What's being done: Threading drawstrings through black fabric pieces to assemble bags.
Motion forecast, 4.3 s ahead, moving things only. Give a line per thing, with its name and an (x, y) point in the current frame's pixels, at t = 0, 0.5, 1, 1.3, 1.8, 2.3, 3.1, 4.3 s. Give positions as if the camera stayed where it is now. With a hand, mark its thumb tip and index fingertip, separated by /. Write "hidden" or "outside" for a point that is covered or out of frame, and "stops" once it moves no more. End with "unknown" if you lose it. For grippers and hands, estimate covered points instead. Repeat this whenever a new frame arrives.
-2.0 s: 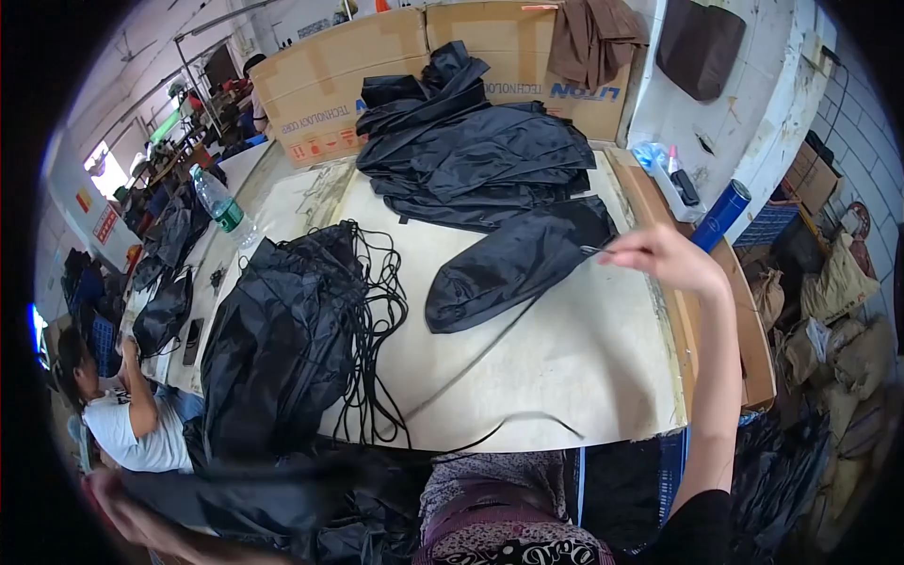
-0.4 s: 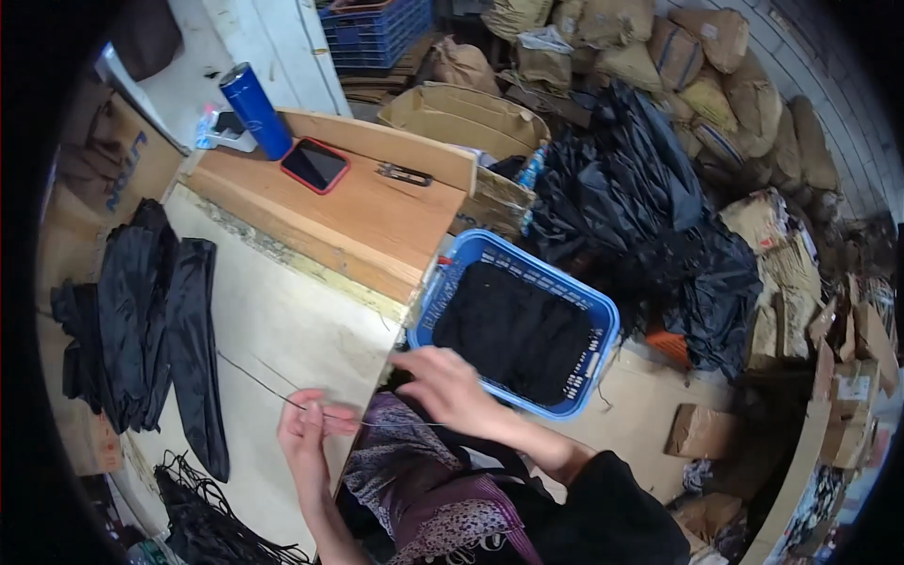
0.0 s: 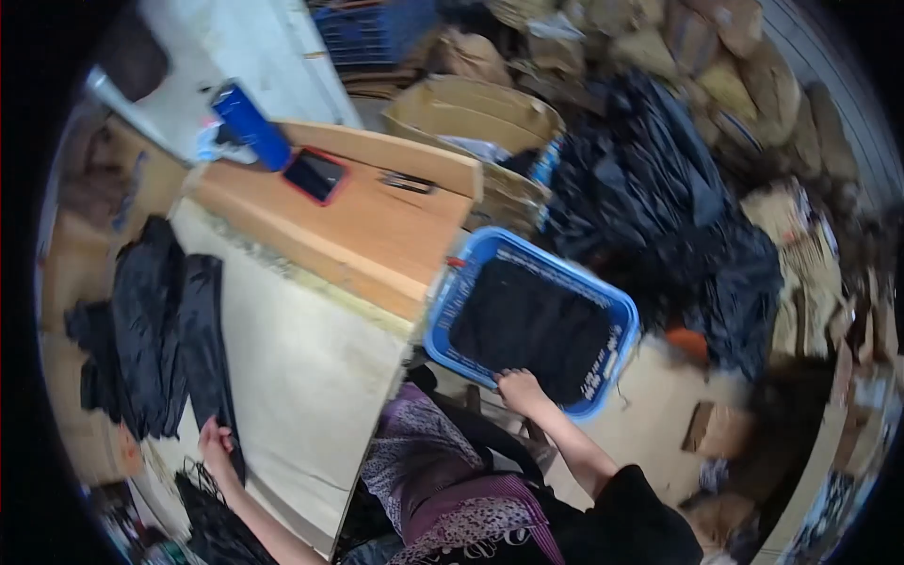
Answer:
thin metal threading wire: (216, 436) (262, 472) stops
large bundle of black cords: (568, 346) (568, 346) (565, 342) (564, 347) (561, 343) (568, 346) (561, 341) (588, 348)
left hand: (210, 419)/(216, 417) (381, 340)/(353, 295) (390, 330)/(366, 270) (392, 334)/(366, 273) (391, 336)/(364, 274) (393, 337)/(367, 274) (399, 335)/(361, 276) (399, 332)/(376, 271)
right hand: (496, 388)/(496, 378) (526, 406)/(533, 406) (533, 388)/(574, 398) (540, 392)/(573, 397) (528, 392)/(562, 395) (570, 395)/(570, 390) (505, 379)/(552, 382) (634, 379)/(621, 375)

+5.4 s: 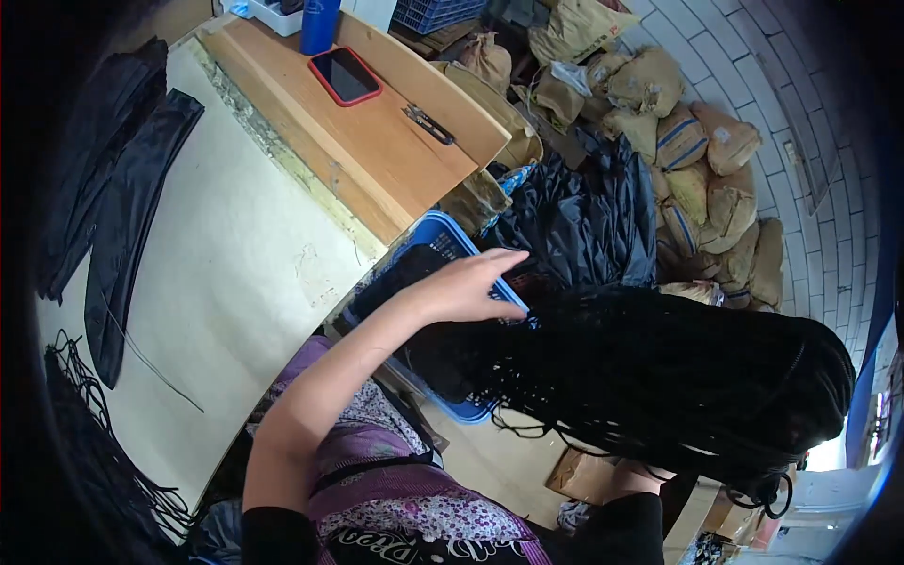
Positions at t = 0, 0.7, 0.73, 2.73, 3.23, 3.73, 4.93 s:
large bundle of black cords: (664, 379) (677, 386) (675, 387) outside outside (235, 63) (239, 68)
left hand: (515, 308)/(525, 253) (517, 376)/(548, 342) (514, 381)/(545, 348) unknown
right hand: (691, 348)/(707, 346) (727, 328)/(748, 328) (728, 329)/(748, 329) (741, 32)/(739, 27) unknown

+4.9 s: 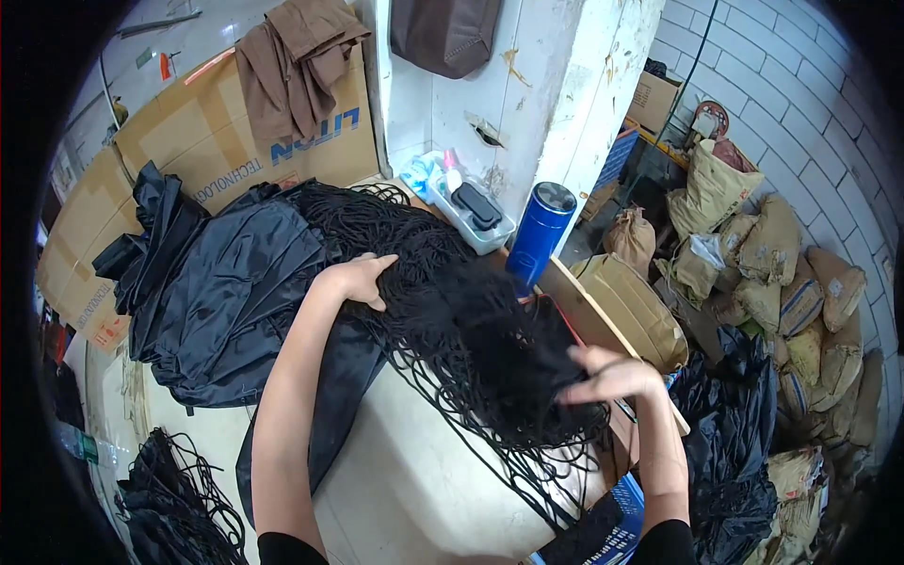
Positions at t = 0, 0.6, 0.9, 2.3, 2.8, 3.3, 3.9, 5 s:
large bundle of black cords: (445, 311) (425, 302) (436, 304) (466, 335) stops
small tangle of black cords: hidden hidden hidden (537, 500) (443, 499) (509, 504) (508, 460) (507, 474)
left hand: (397, 299)/(402, 246) (388, 241)/(367, 214) (398, 272)/(394, 245) (547, 557)/(565, 542) (223, 402)/(203, 350) (456, 514)/(456, 456) (499, 432)/(495, 414) (519, 467)/(496, 454)
right hand: (570, 395)/(555, 362) (483, 412)/(458, 378) (472, 384)/(451, 344) (545, 558)/(546, 543) (552, 551)/(552, 547) (578, 560)/(577, 549) (574, 529)/(574, 522) (578, 558)/(572, 556)

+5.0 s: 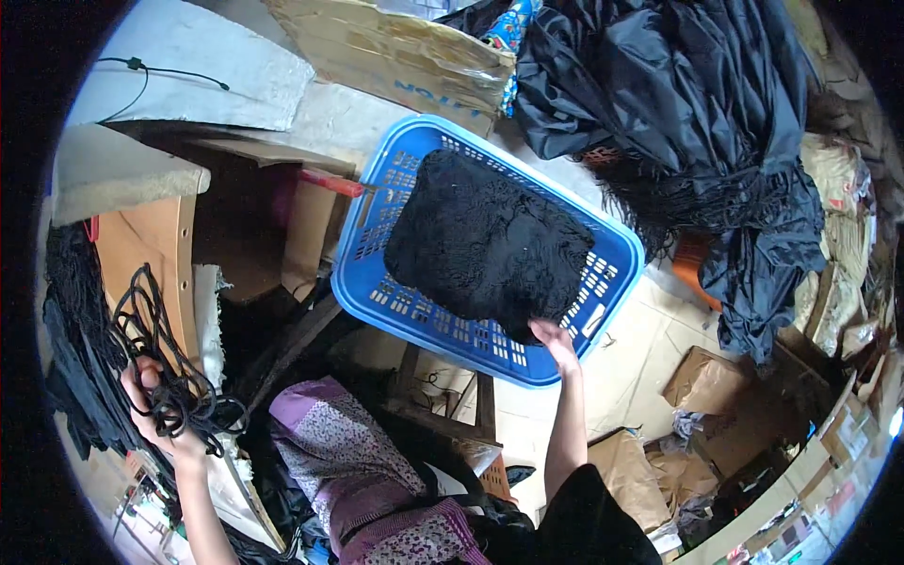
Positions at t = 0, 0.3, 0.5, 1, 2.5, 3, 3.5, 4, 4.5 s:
small tangle of black cords: (169, 374) (187, 341) (199, 318) (187, 323) (160, 392) (154, 398) (165, 356) (180, 350) (168, 392)
bunch of black cords: (534, 282) (531, 307) (538, 297) (534, 304) (526, 281) (533, 296) (542, 306) (533, 270) (533, 272)
left hand: (143, 381)/(143, 363) (155, 364)/(136, 330) (162, 348)/(143, 315) (160, 348)/(145, 318) (137, 391)/(127, 364) (132, 402)/(115, 370) (150, 375)/(121, 341) (155, 372)/(133, 332) (152, 406)/(121, 369)
right hand: (534, 328)/(530, 323) (576, 377)/(568, 382) (568, 366)/(565, 365) (559, 370)/(565, 359) (496, 327)/(506, 309) (562, 338)/(565, 325) (588, 366)/(590, 347) (509, 303)/(509, 283) (512, 291)/(528, 265)

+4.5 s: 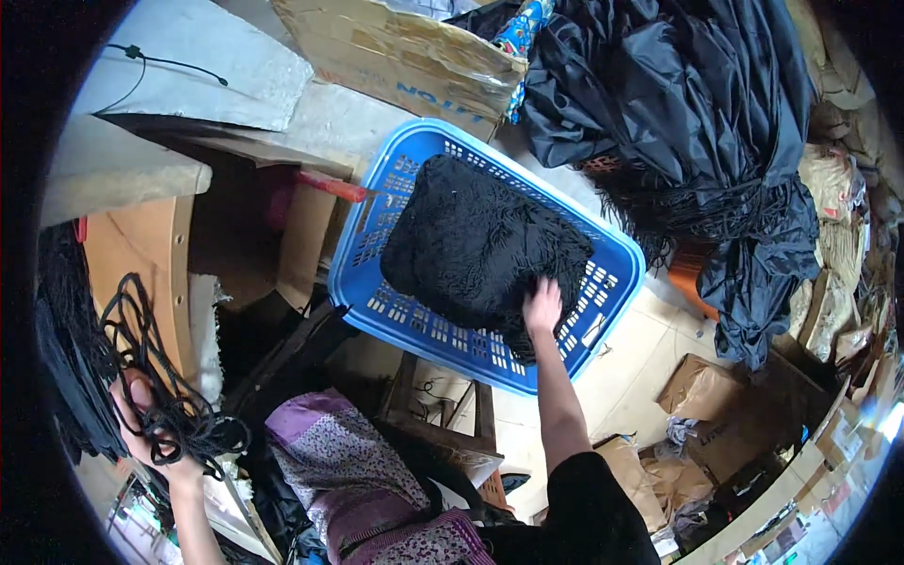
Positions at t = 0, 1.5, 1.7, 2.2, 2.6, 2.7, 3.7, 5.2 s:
large bundle of black cords: (64, 290) (64, 290) (64, 290) (64, 290) (64, 290) (64, 290) (77, 223) (57, 281)
small tangle of black cords: (167, 398) (175, 396) (205, 376) (240, 313) (192, 370) (192, 370) (192, 370) hidden
bunch of black cords: (541, 282) (571, 318) (559, 296) (492, 326) (492, 326) (492, 326) hidden hidden
left hand: (151, 415)/(117, 373) (152, 409)/(123, 372) (156, 380)/(145, 355) (193, 363)/(160, 336) (133, 419)/(86, 368) (114, 381)/(73, 341) unknown
right hand: (518, 301)/(536, 275) (594, 362)/(619, 343) (576, 331)/(598, 308) (538, 344)/(551, 316) (449, 369)/(448, 341) (380, 384)/(365, 358) (120, 307)/(93, 293) (108, 365)/(67, 332)

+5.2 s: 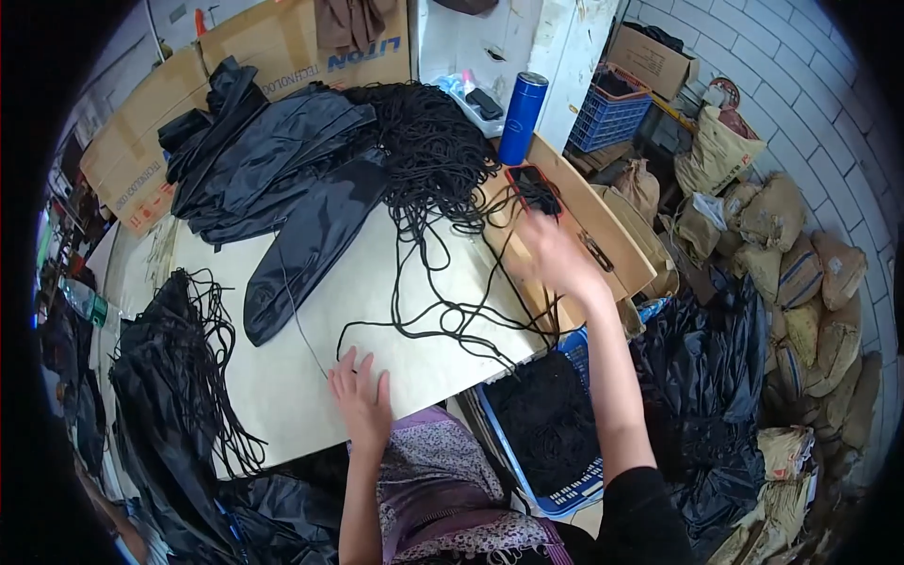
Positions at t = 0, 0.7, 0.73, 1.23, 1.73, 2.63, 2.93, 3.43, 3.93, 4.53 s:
thin metal threading wire: (299, 325) (299, 325) (299, 325) (296, 320) (316, 345) (343, 424) (347, 431) stops
single black drawstring: (403, 328) (403, 328) (403, 328) (413, 330) (417, 306) (428, 363) (423, 372) (411, 373) (408, 369) (389, 370)
left hand: (386, 375)/(368, 352) (357, 378)/(356, 372) (359, 377)/(358, 372) (340, 367)/(344, 361) (304, 291)/(300, 298) (350, 424)/(363, 411) (367, 434)/(381, 430) (377, 439)/(389, 433) (375, 434)/(386, 439) (373, 429)/(386, 429)
right hand: (524, 256)/(527, 218) (554, 258)/(548, 249) (560, 225)/(556, 213) (347, 380)/(333, 349) (376, 338)/(374, 327) (405, 430)/(404, 427) (400, 413)/(395, 407) (362, 435)/(355, 426) (352, 430)/(342, 422) (386, 378)/(378, 361)

